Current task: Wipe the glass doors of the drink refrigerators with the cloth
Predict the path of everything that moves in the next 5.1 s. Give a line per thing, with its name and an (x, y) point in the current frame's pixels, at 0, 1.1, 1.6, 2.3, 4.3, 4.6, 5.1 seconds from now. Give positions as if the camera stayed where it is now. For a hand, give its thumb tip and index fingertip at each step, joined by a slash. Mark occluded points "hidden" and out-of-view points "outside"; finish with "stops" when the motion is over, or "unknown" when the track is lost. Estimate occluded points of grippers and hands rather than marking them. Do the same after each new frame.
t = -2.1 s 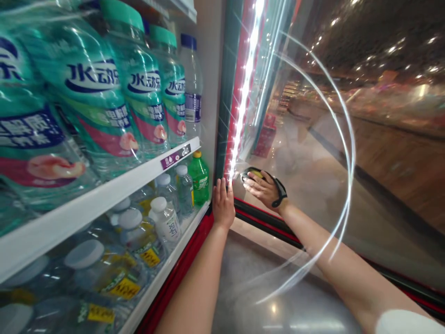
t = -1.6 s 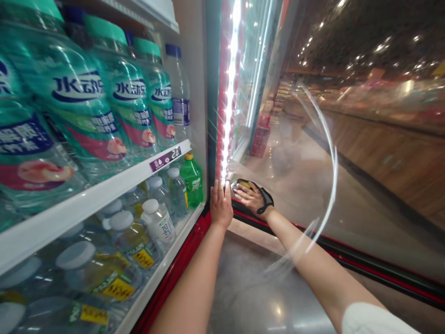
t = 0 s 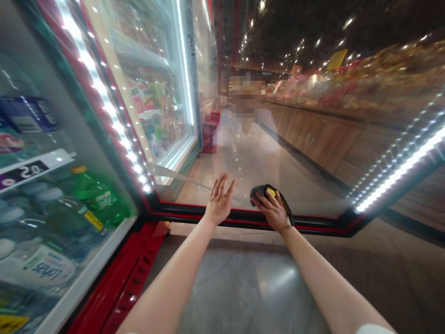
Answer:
gray and yellow cloth: (271, 198) (318, 196) (332, 197) (326, 208) (296, 207) (274, 198) (254, 199)
left hand: (227, 197)/(236, 180) (278, 203)/(296, 191) (294, 206)/(313, 194) unknown
right hand: (262, 205)/(250, 199) (313, 204)/(301, 190) (335, 199)/(349, 184) (330, 208)/(341, 197) (294, 195)/(307, 180) (262, 205)/(259, 190) (246, 209)/(235, 206)

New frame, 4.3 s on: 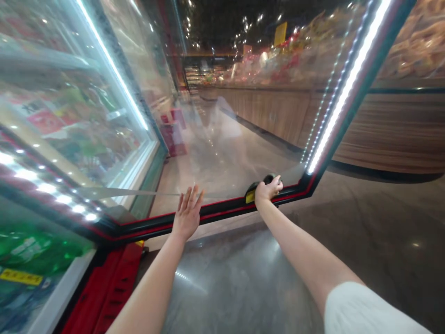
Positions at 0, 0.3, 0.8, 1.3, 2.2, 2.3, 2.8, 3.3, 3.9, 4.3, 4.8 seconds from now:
gray and yellow cloth: (257, 189) (235, 188) (218, 194) (204, 199) (183, 212) (174, 211) (142, 213) (133, 224) (143, 238) (157, 234) (195, 224)
left hand: (193, 210)/(203, 192) (186, 216)/(194, 195) (174, 222)/(180, 202) (157, 230)/(161, 209) (140, 248)/(137, 224) (138, 249)/(134, 226) (121, 259)/(109, 241) (114, 265)/(98, 246) (113, 263)/(101, 246) (131, 268)/(129, 245) (156, 256)/(163, 233)
right hand: (254, 179)/(261, 161) (227, 197)/(219, 184) (212, 206)/(199, 208) (195, 209)/(186, 209) (175, 224)/(165, 226) (166, 226)/(155, 226) (138, 230)/(121, 230) (125, 239)/(114, 241) (131, 251)/(120, 256) (151, 248)/(137, 251) (195, 234)/(178, 237)

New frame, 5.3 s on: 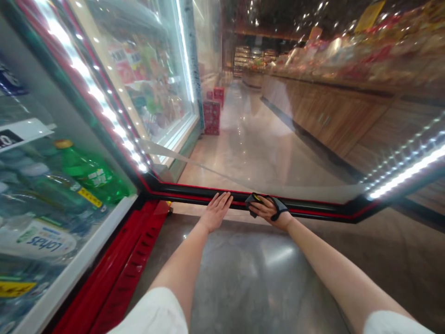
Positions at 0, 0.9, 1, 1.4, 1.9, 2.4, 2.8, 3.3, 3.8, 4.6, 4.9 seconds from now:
gray and yellow cloth: (266, 204) (291, 206) (282, 205) (298, 205) (350, 212) (301, 206) (292, 203) (345, 212) (330, 216) (375, 204) (382, 198)
left hand: (220, 212)/(232, 198) (244, 211)/(255, 198) (245, 210)/(256, 197) (258, 209)/(272, 199) (276, 213)/(292, 204) (264, 212)/(278, 204) (260, 209)/(275, 200) (284, 212)/(302, 205) (285, 210)/(299, 204) (292, 209)/(307, 205) (300, 211)/(317, 207)
right hand: (263, 211)/(249, 209) (285, 212)/(272, 209) (274, 211)/(264, 208) (292, 211)/(280, 207) (339, 213)/(326, 209) (291, 211)/(282, 207) (286, 210)/(276, 206) (337, 213)/(324, 206) (326, 217)/(314, 211) (381, 207)/(395, 191) (390, 197)/(406, 182)

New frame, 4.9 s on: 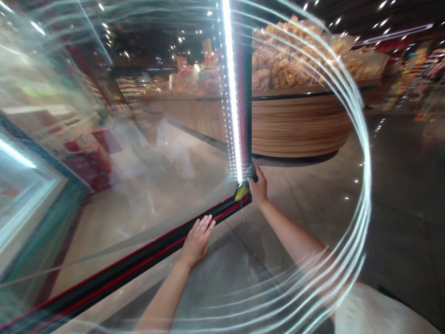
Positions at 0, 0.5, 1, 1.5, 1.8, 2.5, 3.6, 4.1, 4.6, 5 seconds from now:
gray and yellow cloth: (247, 186) (258, 191) (255, 190) (258, 191) (269, 202) (322, 240) (342, 211) (320, 270) (337, 254) (344, 250)
red-framed glass refrigerator door: (125, 125) (130, 126) (111, 108) (101, 75) (49, 13) (100, 63) (67, 55) (100, 120) (58, 113) (66, 113)
left hand: (202, 237)/(215, 222) (241, 206)/(246, 186) (243, 187)/(255, 169) (251, 196)/(260, 178) (263, 206)/(274, 185) (283, 226)/(306, 202) (314, 257)/(339, 219) (343, 266)/(366, 222) (358, 272)/(375, 228) (354, 269)/(371, 227)
right hand: (249, 182)/(251, 167) (256, 185)/(253, 168) (254, 184)/(250, 169) (258, 191)/(256, 176) (267, 203)/(265, 186) (312, 223)/(295, 211) (332, 227)/(329, 182) (317, 277)/(297, 238) (336, 273)/(317, 226) (340, 269)/(326, 224)

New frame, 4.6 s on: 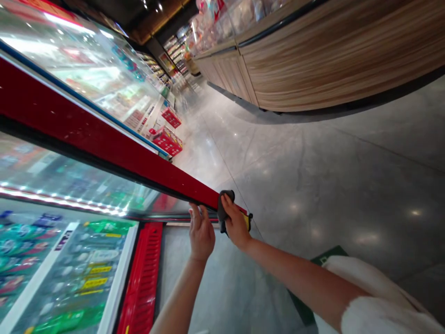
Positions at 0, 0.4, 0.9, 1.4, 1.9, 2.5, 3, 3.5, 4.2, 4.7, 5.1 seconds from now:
gray and yellow cloth: (232, 212) (229, 212) (223, 206) (205, 204) (169, 191) (30, 161) hidden hidden hidden hidden hidden
red-framed glass refrigerator door: (90, 176) (94, 175) (89, 174) outside outside hidden hidden hidden hidden hidden hidden
left hand: (206, 220)/(203, 206) (208, 219)/(203, 206) (206, 222)/(204, 205) (190, 227)/(186, 209) (151, 222)/(127, 201) (55, 192)/outside unknown
right hand: (229, 220)/(220, 197) (225, 219)/(216, 198) (221, 215)/(208, 202) (209, 209)/(187, 195) (176, 191)/(134, 177) (47, 148)/outside unknown

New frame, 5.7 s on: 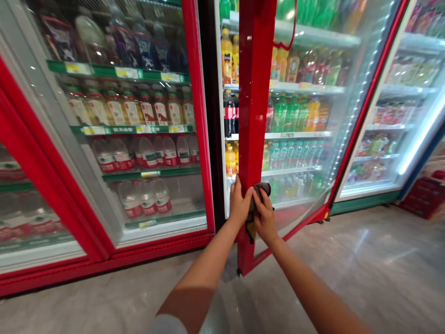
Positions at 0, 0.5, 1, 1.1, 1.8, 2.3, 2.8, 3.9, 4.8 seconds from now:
gray and yellow cloth: (257, 209) (239, 193) (236, 187) (236, 185) (239, 190) (239, 205) (241, 210) (245, 225) (247, 222)
red-framed glass refrigerator door: (313, 116) (276, 117) (265, 127) (261, 131) (257, 154) stops
left hand: (250, 187)/(239, 173) (228, 175)/(223, 165) (220, 172)/(218, 162) (221, 177)/(219, 167) (225, 183)/(222, 174) (223, 191)/(224, 181) (224, 204)/(231, 195) (223, 219)/(231, 212) (225, 224)/(233, 216)
right hand: (258, 210)/(252, 189) (241, 198)/(231, 186) (235, 188)/(227, 183) (235, 187)/(227, 182) (235, 191)/(228, 185) (232, 209)/(226, 209) (235, 216)/(228, 216) (238, 232)/(236, 234) (246, 227)/(241, 227)

